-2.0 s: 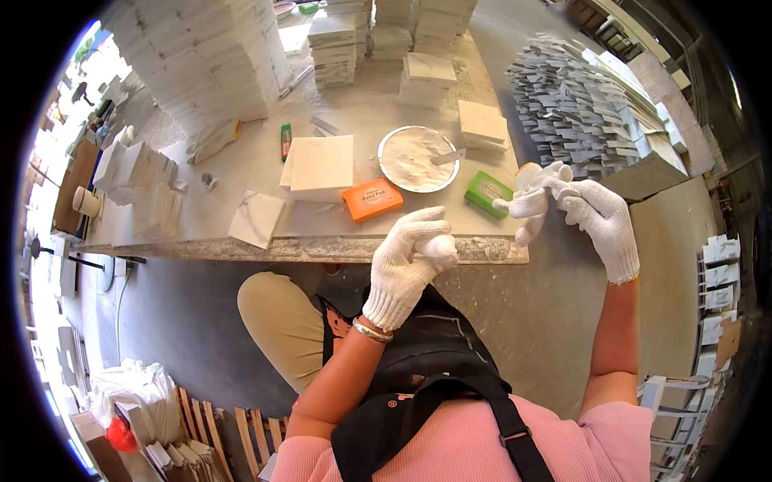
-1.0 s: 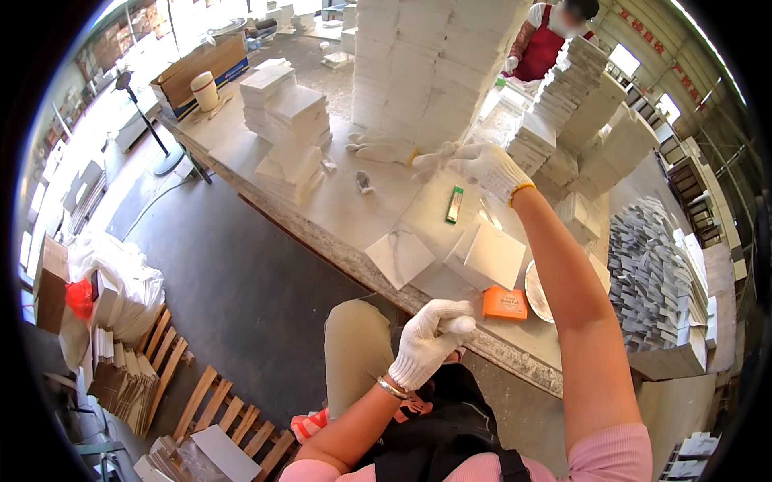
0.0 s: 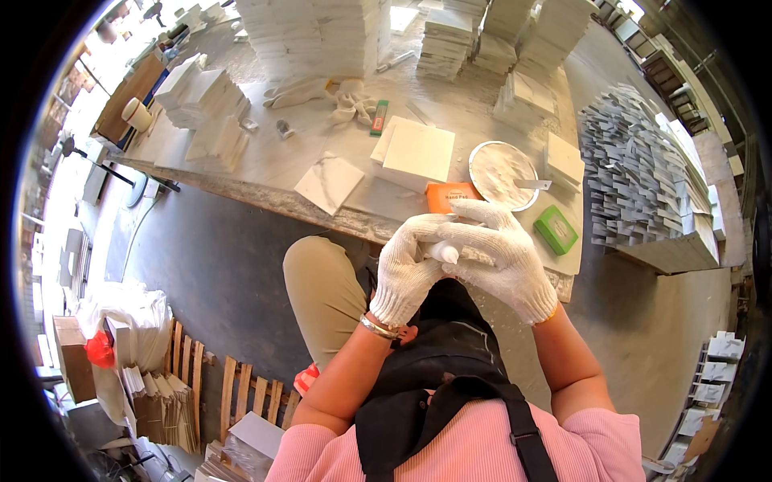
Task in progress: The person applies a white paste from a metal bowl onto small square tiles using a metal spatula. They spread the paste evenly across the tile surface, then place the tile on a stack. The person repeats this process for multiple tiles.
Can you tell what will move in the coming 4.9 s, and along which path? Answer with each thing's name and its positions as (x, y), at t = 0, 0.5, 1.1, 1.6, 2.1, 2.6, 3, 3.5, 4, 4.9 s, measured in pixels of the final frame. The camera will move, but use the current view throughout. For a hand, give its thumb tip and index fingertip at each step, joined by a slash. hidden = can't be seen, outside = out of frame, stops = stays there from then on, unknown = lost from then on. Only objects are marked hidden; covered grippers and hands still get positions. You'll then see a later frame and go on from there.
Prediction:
small white glue bottle: (444, 253) (477, 248) (485, 240) (541, 183) (513, 126) (505, 130) stops
square white marble tile: (419, 149) (419, 149) (419, 149) (419, 149) (419, 149) (419, 149) (419, 149) (422, 152) (433, 160) (488, 213)
left hand: (457, 256)/(447, 220) (480, 259)/(474, 232) (488, 264)/(476, 220) (482, 261)/(462, 207) (448, 271)/(449, 277) (418, 219)/(418, 214) (409, 181)/(415, 194) (408, 177)/(412, 191) (413, 188)/(414, 194) (475, 225)/(471, 207)
right hand: (451, 266)/(445, 228) (478, 263)/(480, 229) (485, 256)/(489, 228) (529, 198)/(527, 185) (508, 135)/(515, 131) (522, 137)/(523, 125) (512, 161)/(508, 144) (440, 152)/(444, 140) (461, 162)/(459, 148) (572, 182)/(572, 174)

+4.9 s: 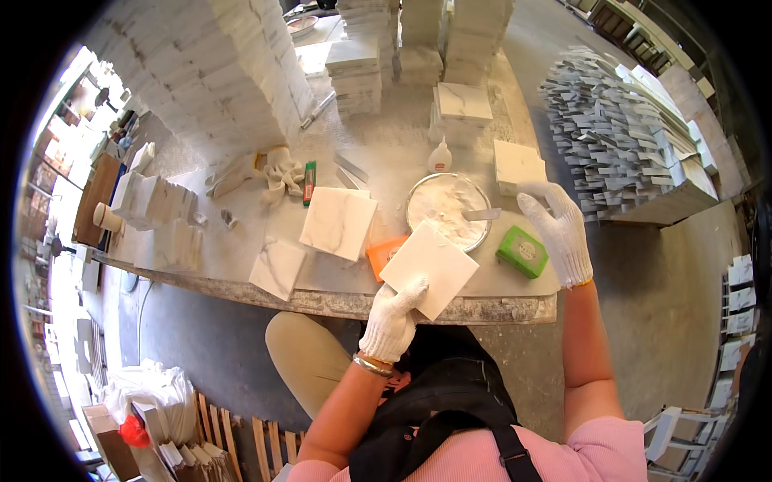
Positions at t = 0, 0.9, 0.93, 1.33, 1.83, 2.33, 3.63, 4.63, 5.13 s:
small white glue bottle: (440, 158) (462, 151) (468, 150) (512, 238) (506, 256) (504, 257) (499, 256) (438, 155) (435, 155)
square white marble tile: (429, 270) (419, 253) (420, 254) (433, 267) (446, 284) (446, 285) (444, 283) (417, 265) (419, 257)
left hand: (421, 282)/(419, 257) (417, 266)/(417, 245) (417, 267)/(417, 245) (429, 278)/(428, 252) (440, 294)/(437, 264) (440, 296)/(438, 267) (440, 296)/(437, 266) (412, 279)/(412, 256) (417, 266)/(417, 247)
right hand: (525, 201)/(524, 189) (459, 159)/(460, 154) (467, 163)/(467, 156) (509, 259)/(505, 231) (505, 271)/(505, 249) (504, 271)/(505, 250) (503, 269)/(503, 248) (439, 167)/(444, 157) (483, 212)/(483, 205)

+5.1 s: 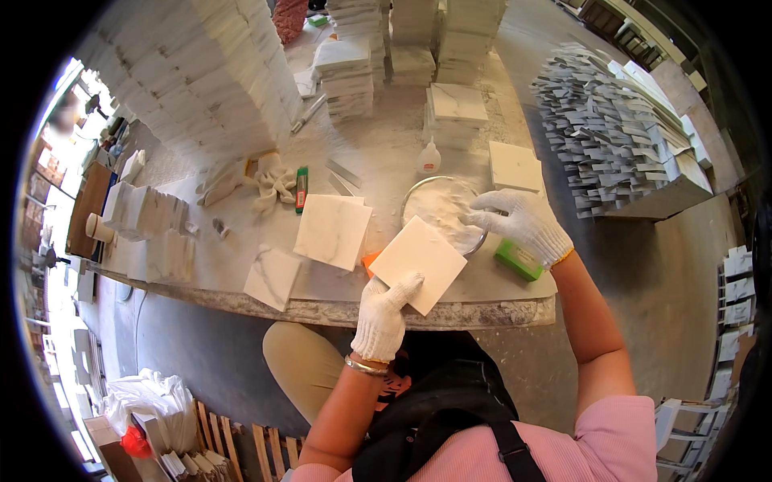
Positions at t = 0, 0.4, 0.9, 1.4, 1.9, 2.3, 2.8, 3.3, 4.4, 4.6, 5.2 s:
square white marble tile: (419, 265) (417, 261) (431, 243) (457, 276) (512, 305) (513, 286) stops
flat metal spatula blade: (472, 219) (478, 221) (471, 210) (518, 270) (538, 247) (549, 282) (532, 277) (528, 270) (525, 269) (521, 285) (517, 287)
left hand: (417, 274)/(416, 253) (416, 265)/(415, 249) (427, 250)/(419, 236) (433, 276)/(431, 258) (490, 299)/(489, 288) (494, 285)/(476, 246) (494, 313)/(499, 261) stops
right hand: (482, 216)/(481, 209) (489, 222)/(482, 219) (487, 223)/(482, 208) (529, 284)/(533, 264) (550, 262)/(547, 251) (561, 290)/(560, 286) (540, 289)/(538, 277) (535, 284)/(532, 264) (536, 287)/(532, 266) (534, 302)/(529, 281) (531, 298)/(525, 279)

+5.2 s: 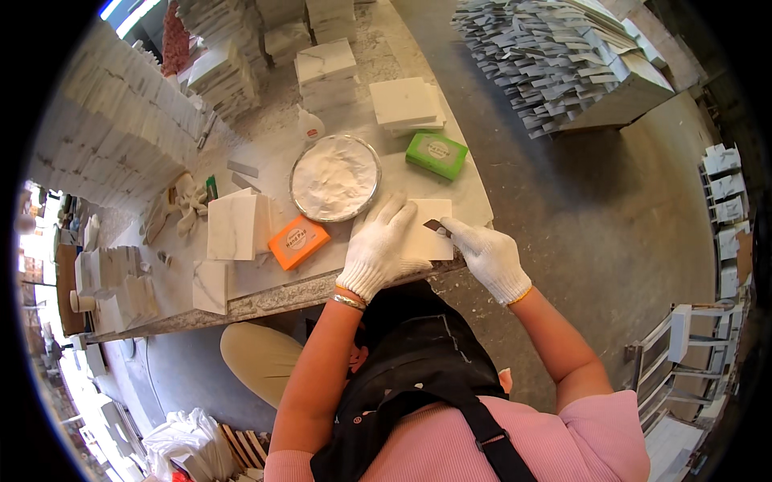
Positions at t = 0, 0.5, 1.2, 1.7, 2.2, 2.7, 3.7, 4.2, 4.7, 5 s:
square white marble tile: (425, 230) (425, 230) (424, 228) (427, 228) (427, 228) (427, 228) (427, 228) (427, 228) (419, 221) (420, 254)
flat metal spatula blade: (437, 227) (432, 222) (425, 235) (509, 205) (478, 200) (520, 224) (502, 266) (504, 283) (495, 282) (497, 259)
left hand: (425, 263)/(409, 204) (423, 262)/(410, 203) (424, 260)/(410, 204) (425, 264)/(412, 209) (431, 267)/(418, 220) (456, 266)/(443, 214) (456, 242)/(455, 247) (452, 275)/(427, 240) (444, 253)/(428, 215) (430, 287)/(424, 254)
right hand: (462, 234)/(448, 215) (461, 226)/(445, 208) (451, 241)/(438, 228) (516, 221)/(515, 209) (495, 217)/(493, 207) (529, 236)/(521, 232) (517, 295)/(516, 253) (513, 304)/(511, 274) (508, 297)/(499, 287) (506, 277)/(496, 260)

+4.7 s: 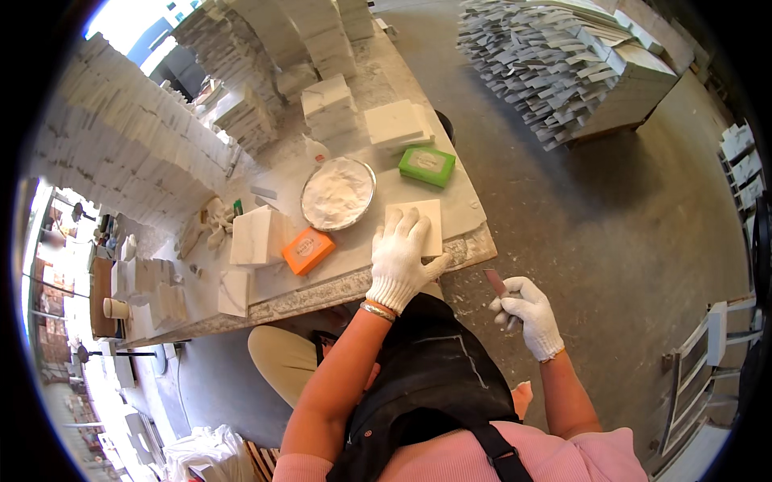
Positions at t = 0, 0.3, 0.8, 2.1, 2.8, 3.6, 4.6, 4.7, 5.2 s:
square white marble tile: (415, 228) (415, 257) (416, 261) (402, 248) (393, 248) (391, 250) (390, 317) (392, 323) (391, 335)
flat metal spatula blade: (496, 283) (492, 258) (443, 241) (461, 231) (415, 198) (399, 210) (449, 279) (439, 292) (448, 315)
left hand: (444, 259)/(424, 223) (431, 291)/(420, 258) (435, 300)/(423, 271) (420, 286)/(401, 253) (401, 259)/(390, 230) (400, 259)/(391, 231) (382, 324)/(397, 284) (382, 331)/(399, 289) (397, 348)/(396, 311)
right hand: (509, 298)/(501, 289) (502, 274)/(493, 260) (457, 250)/(451, 233) (459, 249)/(463, 216) (425, 213)/(421, 191) (411, 231)/(404, 214) (440, 302)/(434, 283) (429, 323)/(423, 292) (431, 344)/(427, 318)

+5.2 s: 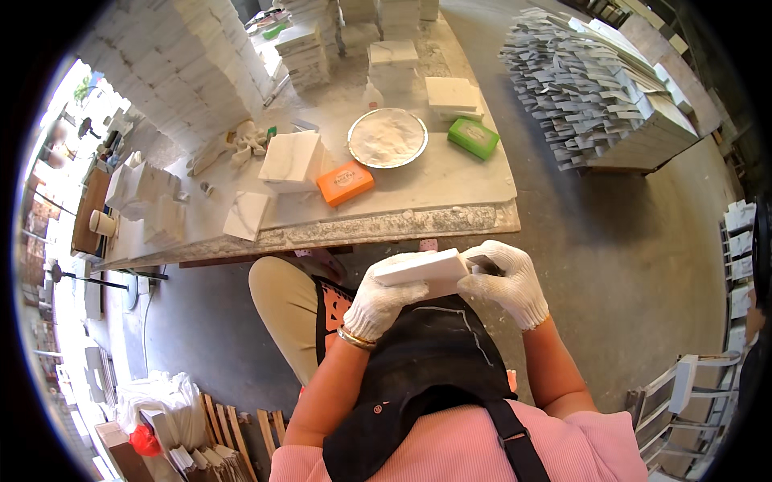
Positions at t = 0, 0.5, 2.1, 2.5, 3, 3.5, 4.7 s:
square white marble tile: (425, 272) (426, 277) (408, 265) (408, 263) (415, 270) (419, 276) (448, 279)
flat metal spatula blade: (482, 263) (487, 269) (473, 234) (463, 238) (469, 285) (496, 241) (477, 243)
left hand: (424, 291)/(425, 256) (433, 303)/(436, 263) (390, 267)/(382, 235) (392, 265)/(383, 233) (397, 273)/(385, 240) (402, 277)/(392, 241) (386, 253)/(410, 243)
right hand: (462, 288)/(461, 263) (458, 288)/(458, 270) (465, 246)/(452, 248) (453, 250)/(442, 247) (449, 301)/(445, 278) (482, 252)/(467, 248) (465, 263)/(452, 253)

